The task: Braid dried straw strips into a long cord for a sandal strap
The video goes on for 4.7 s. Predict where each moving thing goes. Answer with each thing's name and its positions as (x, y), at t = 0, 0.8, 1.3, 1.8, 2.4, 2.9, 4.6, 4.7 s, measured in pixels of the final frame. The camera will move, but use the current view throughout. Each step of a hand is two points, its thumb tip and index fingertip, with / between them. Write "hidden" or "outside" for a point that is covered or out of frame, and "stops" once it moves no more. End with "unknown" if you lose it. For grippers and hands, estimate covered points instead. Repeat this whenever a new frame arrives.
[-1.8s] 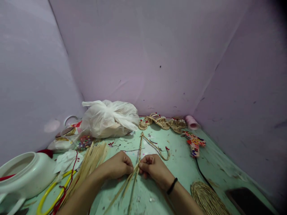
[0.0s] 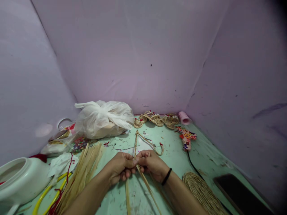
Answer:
left hand: (141, 161)/(134, 165) (136, 162)/(132, 165) (132, 165)/(129, 164) stops
right hand: (134, 163)/(137, 163) (137, 165)/(137, 164) (138, 170)/(135, 175) (142, 159)/(142, 163) (146, 192)/(150, 203) (146, 198)/(146, 206) (132, 166)/(133, 168) (132, 165)/(134, 169)

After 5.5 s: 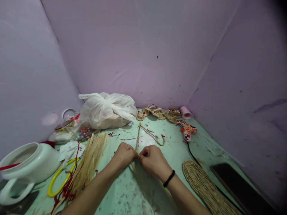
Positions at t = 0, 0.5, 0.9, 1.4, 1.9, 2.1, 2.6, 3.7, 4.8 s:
braided straw cord: (137, 151) (135, 152) (135, 151) (135, 151) (136, 149) (137, 151) (136, 152) (136, 153) (138, 157)
left hand: (136, 156)/(134, 158) (134, 154)/(133, 156) (134, 155)/(134, 156) (134, 156)/(134, 159) (143, 171)/(144, 170) (135, 150)/(135, 153) (136, 157)/(135, 160) (135, 158)/(136, 161) (139, 162)/(140, 165)
right hand: (141, 157)/(140, 161) (138, 155)/(137, 160) (135, 152)/(136, 157) (136, 154)/(138, 158) (136, 154)/(137, 156) (136, 154)/(139, 158) (139, 155)/(138, 159) (137, 157)/(138, 162) (140, 162)/(140, 160)

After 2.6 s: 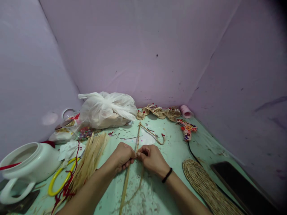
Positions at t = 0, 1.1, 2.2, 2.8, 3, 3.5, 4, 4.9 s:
braided straw cord: (136, 152) (136, 152) (138, 156) (138, 156) (137, 158) stops
left hand: (136, 156)/(134, 159) (135, 157)/(136, 160) (139, 161)/(140, 164) (139, 160)/(133, 161) (138, 161)/(133, 161) (137, 165)/(135, 167) (136, 169)/(135, 172) unknown
right hand: (139, 154)/(138, 158) (137, 157)/(137, 161) (139, 161)/(140, 159) (141, 164)/(139, 168) (140, 161)/(141, 166) (139, 161)/(141, 165) (140, 164)/(141, 166) (138, 164)/(138, 165)

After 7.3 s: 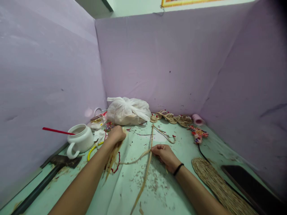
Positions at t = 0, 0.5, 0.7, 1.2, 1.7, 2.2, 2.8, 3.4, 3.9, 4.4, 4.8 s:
dried straw strip: hidden (119, 147) (122, 155) (131, 165) (132, 167) (134, 168) (135, 172) (139, 179) hidden hidden hidden
left hand: (122, 137)/(122, 135) (124, 132)/(123, 134) (133, 137)/(132, 138) (146, 151)/(145, 155) (145, 154)/(147, 156) (148, 152)/(148, 154) (153, 151)/(149, 153) (155, 151)/(153, 153) (154, 151)/(151, 152) (154, 151)/(150, 151) (153, 151)/(150, 150)
right hand: (151, 150)/(152, 153) (151, 150)/(153, 152) (152, 150)/(153, 152) (152, 150)/(153, 152) (154, 151)/(155, 153) (153, 151)/(154, 152) (154, 152)/(154, 152) (156, 151)/(156, 151) (155, 151)/(156, 154) (157, 152)/(157, 153) (156, 155)/(154, 157)

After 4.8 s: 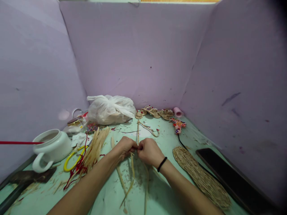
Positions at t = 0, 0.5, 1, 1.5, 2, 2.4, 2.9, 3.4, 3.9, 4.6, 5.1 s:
dried straw strip: (120, 176) (120, 176) (120, 176) (120, 176) (120, 176) (120, 176) (120, 176) (120, 176) (120, 176) (115, 169) (106, 173)
left hand: (137, 148)/(133, 147) (136, 146)/(131, 146) (135, 148)/(131, 148) (135, 148)/(131, 147) (134, 149)/(132, 149) (134, 154)/(132, 156) (136, 147)/(136, 150) (135, 150)/(132, 149) (134, 149)/(132, 149) (118, 142)/(116, 145) (120, 144)/(119, 145)
right hand: (140, 151)/(138, 154) (139, 143)/(138, 144) (140, 161)/(143, 154) (141, 163)/(143, 155) (136, 148)/(137, 150) (136, 149)/(136, 150) (135, 148)/(137, 150) (138, 151)/(138, 155) (137, 144)/(137, 148) (135, 149)/(137, 151) (135, 149)/(137, 151)

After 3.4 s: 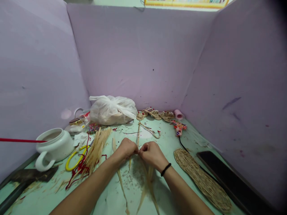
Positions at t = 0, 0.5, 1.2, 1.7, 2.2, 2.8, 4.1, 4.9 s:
dried straw strip: (120, 177) (120, 177) (117, 169) (108, 173) (110, 173) (122, 179) hidden hidden
left hand: (137, 151)/(134, 150) (136, 150)/(134, 149) (120, 142)/(118, 145) (122, 145)/(121, 146) (134, 152)/(134, 153) (136, 151)/(137, 153) (139, 152)/(136, 152) (137, 151)/(133, 151)
right hand: (140, 152)/(140, 156) (139, 145)/(139, 149) (137, 150)/(139, 152) (137, 149)/(138, 152) (137, 149)/(138, 151) (137, 149)/(139, 151) (142, 151)/(141, 154) (142, 144)/(141, 148)

